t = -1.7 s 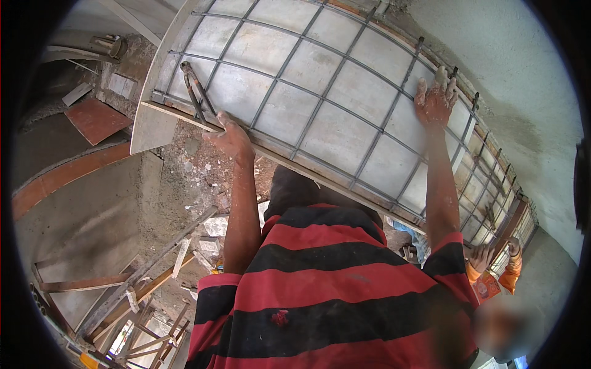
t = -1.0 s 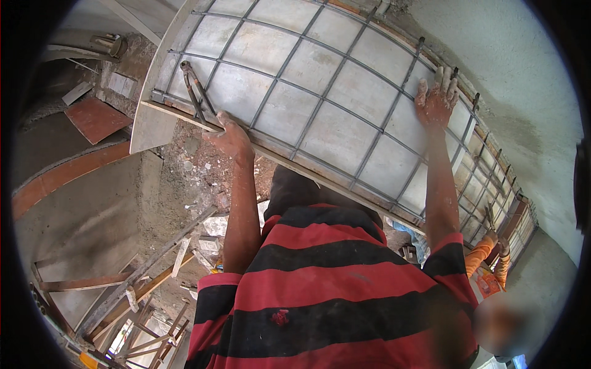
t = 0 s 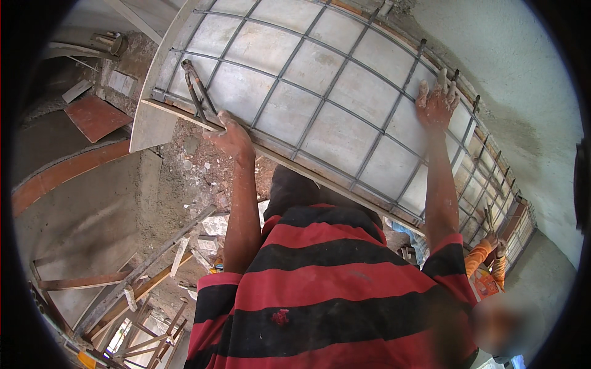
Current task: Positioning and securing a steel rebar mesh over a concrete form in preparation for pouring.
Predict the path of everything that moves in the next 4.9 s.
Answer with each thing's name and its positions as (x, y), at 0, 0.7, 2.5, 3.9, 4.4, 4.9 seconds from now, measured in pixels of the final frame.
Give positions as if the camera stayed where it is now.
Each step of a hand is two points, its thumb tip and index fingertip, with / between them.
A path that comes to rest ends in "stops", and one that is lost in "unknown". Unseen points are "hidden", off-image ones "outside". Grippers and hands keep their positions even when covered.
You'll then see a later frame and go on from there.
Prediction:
left hand: (221, 111)/(207, 132) (220, 111)/(206, 131) (215, 123)/(204, 126) (244, 2)/(254, 3) (240, 4)/(247, 4) (239, 6)/(250, 7)
right hand: (424, 83)/(444, 69) (422, 83)/(441, 69) (412, 80)/(428, 67) (460, 145)/(455, 131) (446, 132)/(440, 128) (446, 138)/(439, 126)

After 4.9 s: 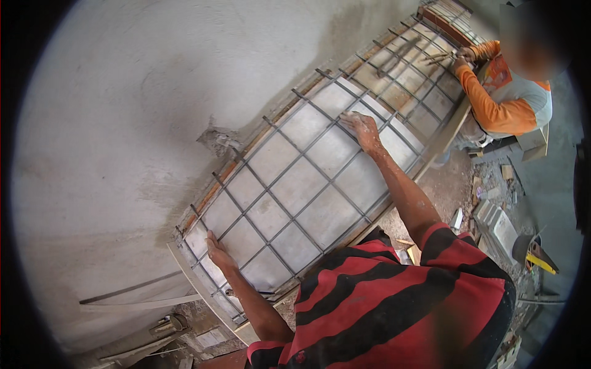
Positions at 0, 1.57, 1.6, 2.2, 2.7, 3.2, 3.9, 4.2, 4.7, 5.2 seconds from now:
left hand: (204, 240)/(208, 231) (197, 223)/(205, 209) (197, 223)/(204, 208) (203, 216)/(212, 202) (203, 218)/(211, 204) (202, 218)/(210, 205) (180, 223)/(189, 202) (199, 208)/(208, 191) (244, 240)/(240, 233) (253, 241)/(245, 237)
right hand: (352, 112)/(343, 115) (337, 91)/(325, 93) (338, 89)/(326, 91) (352, 89)/(337, 88) (346, 91)/(333, 91) (343, 90)/(331, 92) (348, 78)/(331, 80) (324, 71)/(326, 68) (331, 95)/(355, 65) (327, 99)/(351, 76)

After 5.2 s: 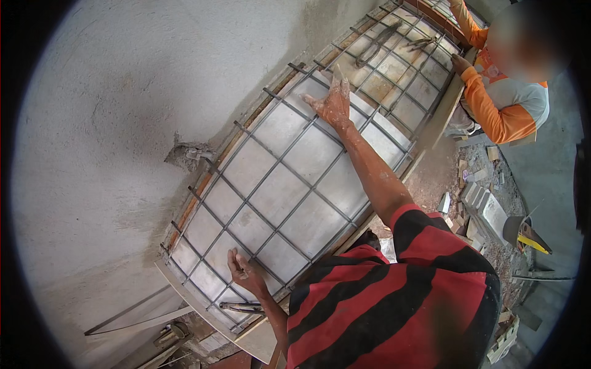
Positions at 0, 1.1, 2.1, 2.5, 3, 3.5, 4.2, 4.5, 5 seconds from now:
left hand: (240, 255)/(231, 249) (246, 245)/(239, 244) (238, 248)/(225, 250) (231, 257)/(218, 257) (235, 257)/(221, 255) (229, 269)/(217, 260) (224, 264)/(217, 261) (227, 262)/(215, 260) (236, 244)/(221, 251)
right hand: (303, 97)/(327, 69) (353, 140)/(378, 114) (373, 173)/(379, 160) (376, 181)/(378, 171) (376, 180)/(376, 171) (374, 182)/(376, 173) (377, 185)/(377, 174) (378, 178)/(378, 169) (379, 176)/(381, 167)

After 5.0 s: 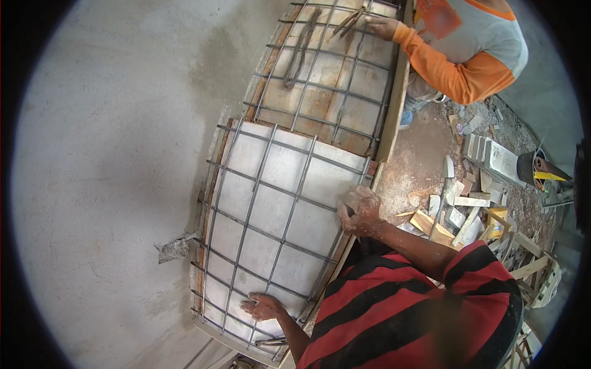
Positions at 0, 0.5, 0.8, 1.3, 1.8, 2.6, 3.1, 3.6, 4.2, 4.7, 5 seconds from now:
left hand: (249, 294)/(241, 302) (250, 293)/(242, 301) (250, 292)/(242, 301) (249, 289)/(241, 298) (230, 327)/(141, 266) (235, 280)/(220, 283) (237, 278)/(227, 288) (239, 282)/(228, 288) stops
right hand: (343, 206)/(341, 197) (342, 204)/(341, 195) (341, 200)/(341, 193) (343, 203)/(343, 194) (344, 197)/(341, 192) (345, 200)/(342, 194) (329, 131)/(319, 128) (276, 90)/(269, 99) (292, 94)/(285, 103) (345, 127)/(330, 124) (339, 205)/(332, 179)

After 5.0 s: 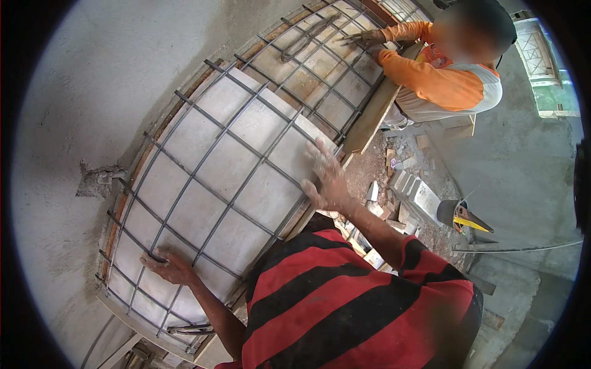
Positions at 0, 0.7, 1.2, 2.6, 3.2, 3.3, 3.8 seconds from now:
right hand: (304, 180)/(307, 151) (299, 184)/(301, 171) stops

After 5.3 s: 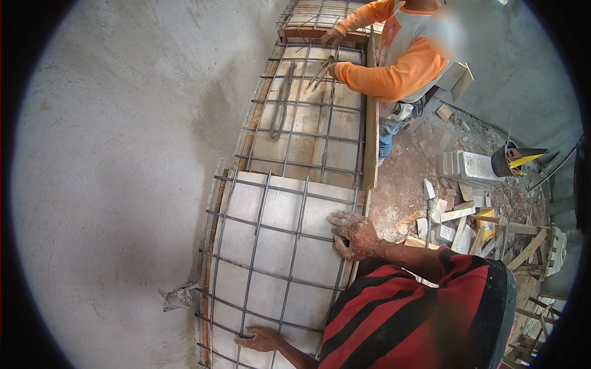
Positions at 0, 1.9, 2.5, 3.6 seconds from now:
metal pincers: outside outside outside (270, 298)
right hand: (340, 239)/(336, 230) (344, 227)/(338, 220) (338, 227)/(336, 220) (301, 318)/(301, 316)

